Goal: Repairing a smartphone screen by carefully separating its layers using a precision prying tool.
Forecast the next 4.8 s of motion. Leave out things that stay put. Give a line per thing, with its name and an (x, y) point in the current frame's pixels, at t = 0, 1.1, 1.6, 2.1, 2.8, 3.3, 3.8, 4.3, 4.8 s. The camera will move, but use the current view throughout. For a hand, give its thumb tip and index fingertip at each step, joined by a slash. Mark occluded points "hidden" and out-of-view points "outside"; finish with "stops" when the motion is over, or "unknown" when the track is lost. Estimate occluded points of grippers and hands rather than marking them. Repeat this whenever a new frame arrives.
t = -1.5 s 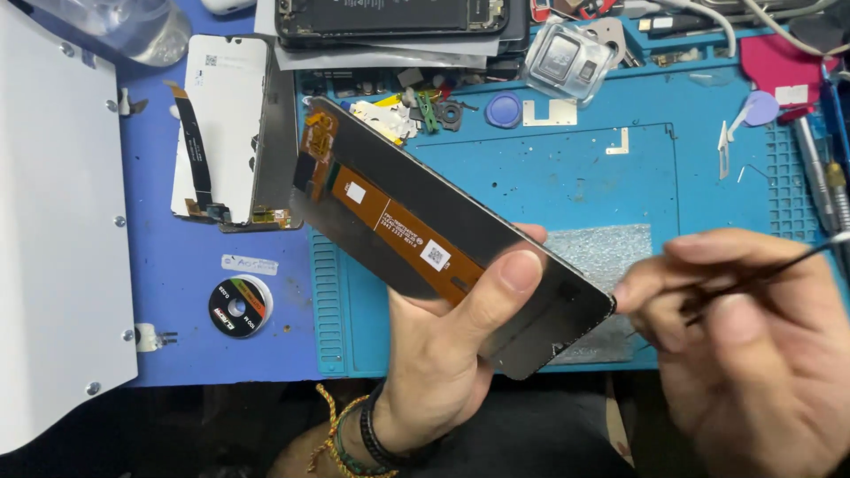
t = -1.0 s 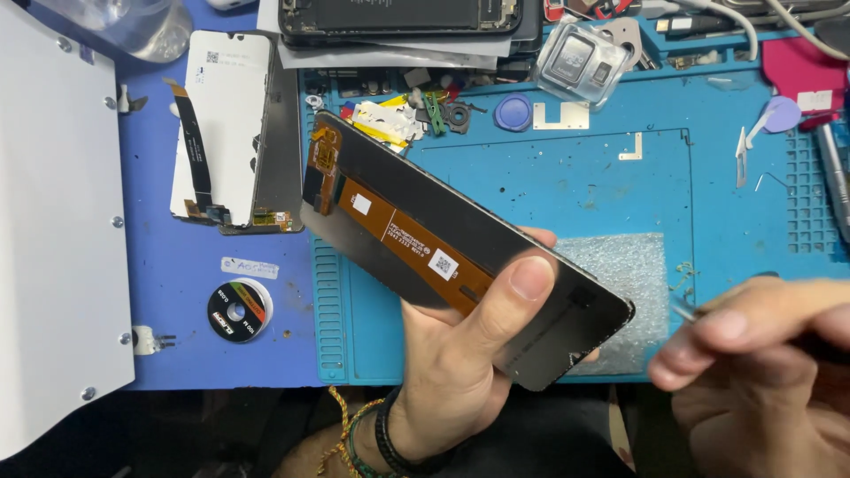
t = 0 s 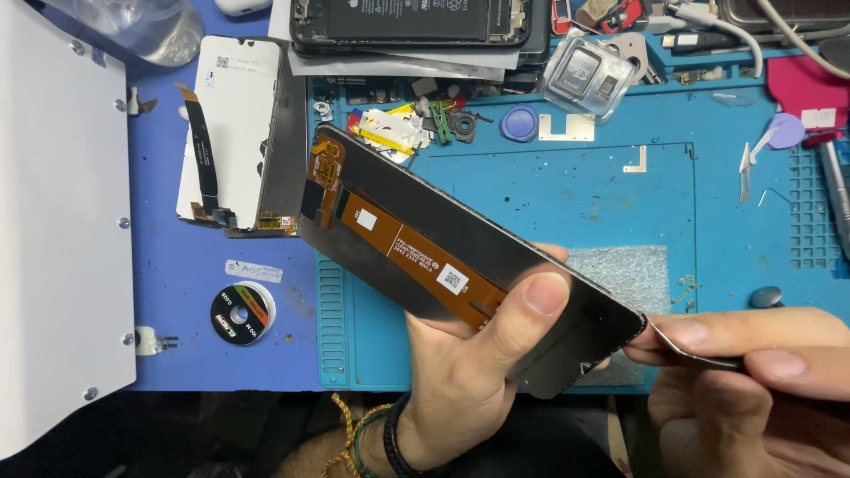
dark phone screen panel with orange flex cable: (465, 262) (447, 274) (445, 271) (444, 264) (440, 263) (451, 278) (476, 285) (474, 281) (468, 272)
black curved-tip tweezers: (744, 366) (725, 359) (720, 356) (729, 362) (755, 367) outside (728, 385) (705, 377) (673, 353)
left hand: (549, 282)/(551, 255) (540, 295)/(532, 266) (548, 298)/(536, 274) (550, 305)/(546, 290) (552, 296)/(546, 284) (562, 318)/(543, 287) (594, 334)/(572, 311) (596, 332)/(559, 284) (585, 320)/(556, 294)
right hand: (751, 382)/(773, 356) (719, 363)/(749, 369) (715, 353)/(746, 363) (723, 361)/(754, 374) (709, 344)/(740, 368) (847, 349)/(714, 347) (627, 362)/(634, 389) (623, 357)/(625, 378) (633, 331)/(619, 349)

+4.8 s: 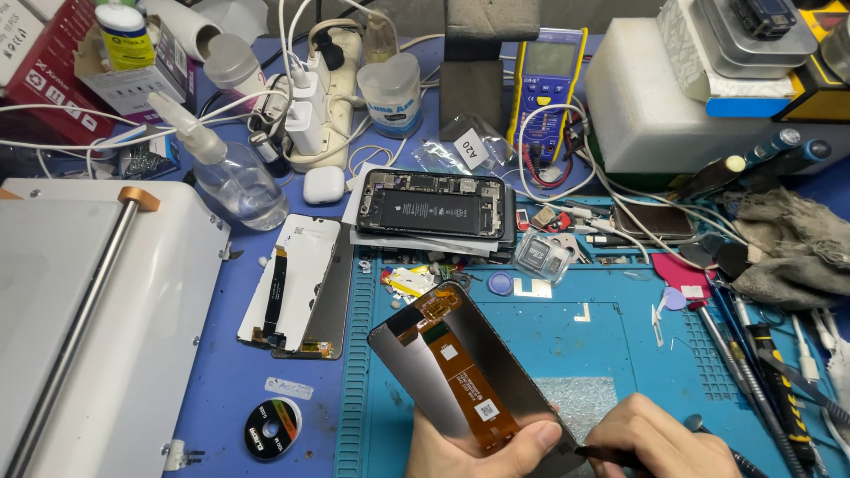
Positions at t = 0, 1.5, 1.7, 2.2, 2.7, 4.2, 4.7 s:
dark phone screen panel with orange flex cable: (471, 389) (483, 387) (480, 391) (471, 383) (444, 378) (461, 362) (465, 359)
black curved-tip tweezers: (624, 459) (648, 455) (646, 457) (648, 456) (644, 460) (676, 434) (631, 465)
left hand: (556, 426)/(535, 408) (566, 427)/(543, 400) (569, 426)/(544, 407) (548, 411)/(531, 393) (522, 397)/(506, 381) (492, 360)/(490, 332) (497, 359)/(494, 327)
right hand: (593, 441)/(588, 461) (597, 444)/outside (594, 445)/outside (585, 431)/(586, 465) (602, 437)/(594, 455) (669, 444)/(679, 404) (622, 472)/(642, 456)

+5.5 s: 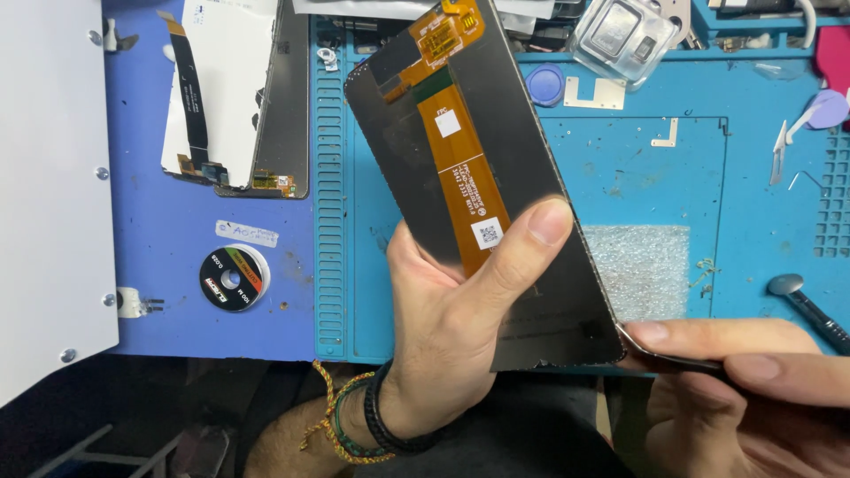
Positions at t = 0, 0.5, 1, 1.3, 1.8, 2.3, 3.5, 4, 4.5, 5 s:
dark phone screen panel with orange flex cable: (485, 202) (463, 199) (458, 207) (462, 206) (480, 216) (495, 235) (475, 241) (479, 239) (458, 228) (478, 226)
black curved-tip tweezers: (724, 370) (714, 370) (717, 371) (718, 374) (721, 364) (710, 358) (716, 374) (713, 376) (718, 380) (709, 377)
left hand: (557, 207)/(549, 181) (540, 206)/(534, 212) (543, 217)/(538, 211) (539, 215)/(536, 220) (556, 224)/(554, 213) (567, 241)/(567, 219) (567, 262)/(557, 264) (560, 252)/(551, 267) (542, 241)/(536, 237) (563, 239)/(554, 249)
right hand: (695, 398)/(750, 349) (686, 343)/(658, 356) (680, 357)/(651, 349) (695, 330)/(661, 367) (685, 412)/(658, 362) (677, 400)/(658, 325) (696, 431)/(635, 354) (740, 427)/(651, 349) (751, 425)/(690, 359) (712, 436)/(664, 359)

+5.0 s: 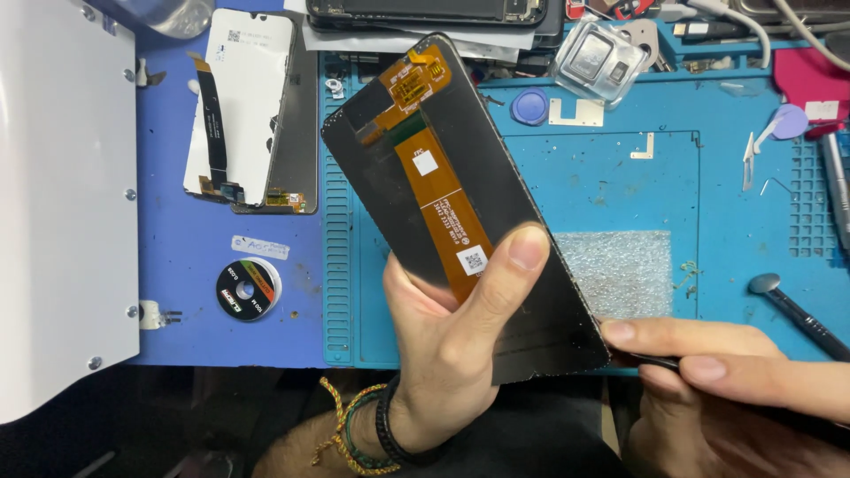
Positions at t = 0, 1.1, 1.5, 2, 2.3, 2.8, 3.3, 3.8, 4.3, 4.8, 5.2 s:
dark phone screen panel with orange flex cable: (465, 222) (485, 259) (476, 244) (470, 250) (474, 248) (469, 246) (463, 239) (472, 220) (471, 218) (460, 227) (461, 231)
black curved-tip tweezers: (693, 369) (685, 369) (693, 372) (734, 384) (753, 379) (735, 372) (789, 371) (744, 360) (733, 374) (701, 396) (693, 404)
left hand: (535, 229)/(530, 240) (584, 237)/(553, 213) (551, 249)/(514, 225) (543, 243)/(514, 204) (541, 238)/(511, 190) (535, 237)/(506, 211) (525, 234)/(510, 205) (546, 236)/(528, 194) (555, 247)/(530, 234) (553, 250)/(524, 262) (558, 259)/(530, 256)
right hand: (699, 426)/(650, 354) (654, 371)/(699, 375) (653, 374)/(697, 367) (656, 350)/(695, 364) (663, 340)/(698, 354) (654, 344)/(698, 349) (689, 341)/(726, 346) (698, 345)/(769, 356) (688, 346)/(748, 371) (705, 396)/(623, 335) (701, 439)/(653, 377)

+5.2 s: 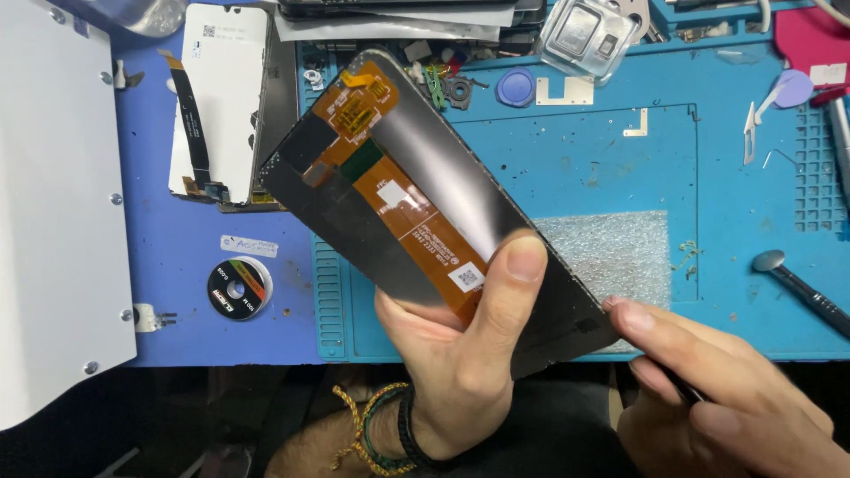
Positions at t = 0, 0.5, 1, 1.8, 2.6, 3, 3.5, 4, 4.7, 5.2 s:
dark phone screen panel with orange flex cable: (433, 226) (430, 220) (435, 220) (431, 233) (437, 231) (438, 232) (436, 236) (428, 233) (421, 237) (426, 241)
black curved-tip tweezers: (691, 394) (698, 385) (703, 377) (691, 384) (697, 390) (701, 396) (697, 395) (695, 397) stops
left hand: (535, 251)/(508, 248) (523, 235)/(495, 245) (527, 236)/(485, 200) (523, 244)/(497, 244) (526, 243)/(494, 232) (529, 248)/(484, 216) (527, 251)/(486, 219) (521, 251)/(484, 220) (519, 256)/(478, 217) (529, 265)/(498, 254)

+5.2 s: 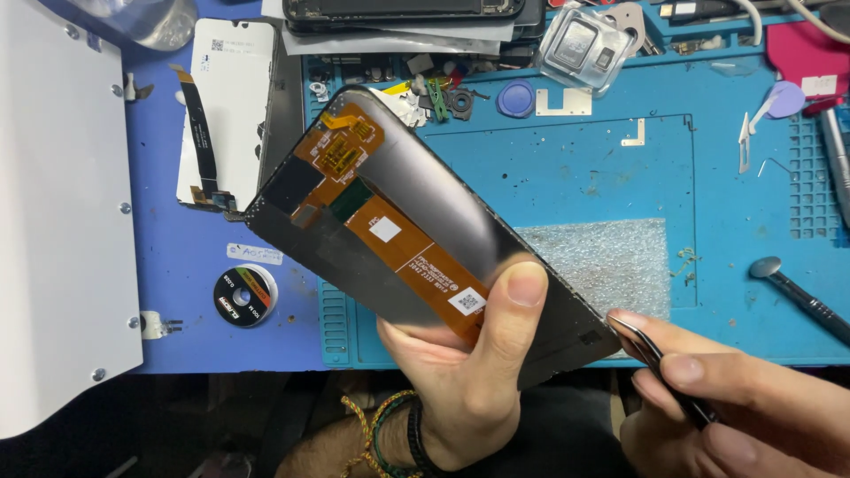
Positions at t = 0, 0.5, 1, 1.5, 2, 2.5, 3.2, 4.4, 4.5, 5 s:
dark phone screen panel with orange flex cable: (430, 250) (426, 247) (419, 245) (423, 244) (413, 240) (419, 246) (424, 254) (460, 260) (466, 266) (456, 279)
black curved-tip tweezers: (688, 400) (681, 399) (681, 401) (684, 398) (753, 376) (729, 390) (724, 390) (704, 407) (693, 388) (661, 368)
left hand: (531, 273)/(501, 262) (522, 268)/(492, 252) (520, 269)/(483, 243) (522, 269)/(489, 248) (506, 262)/(476, 244) (520, 271)/(462, 218) (534, 282)/(499, 267) (558, 296)/(539, 319) (559, 295)/(530, 344) (537, 298)/(516, 329)
right hand: (719, 440)/(656, 374) (818, 361)/(744, 259) (542, 334)/(488, 242) (536, 347)/(470, 271) (702, 347)/(710, 337) (837, 394)/(699, 358) (616, 296)/(597, 209) (717, 381)/(627, 324) (746, 381)/(649, 324) (682, 410)/(608, 306)

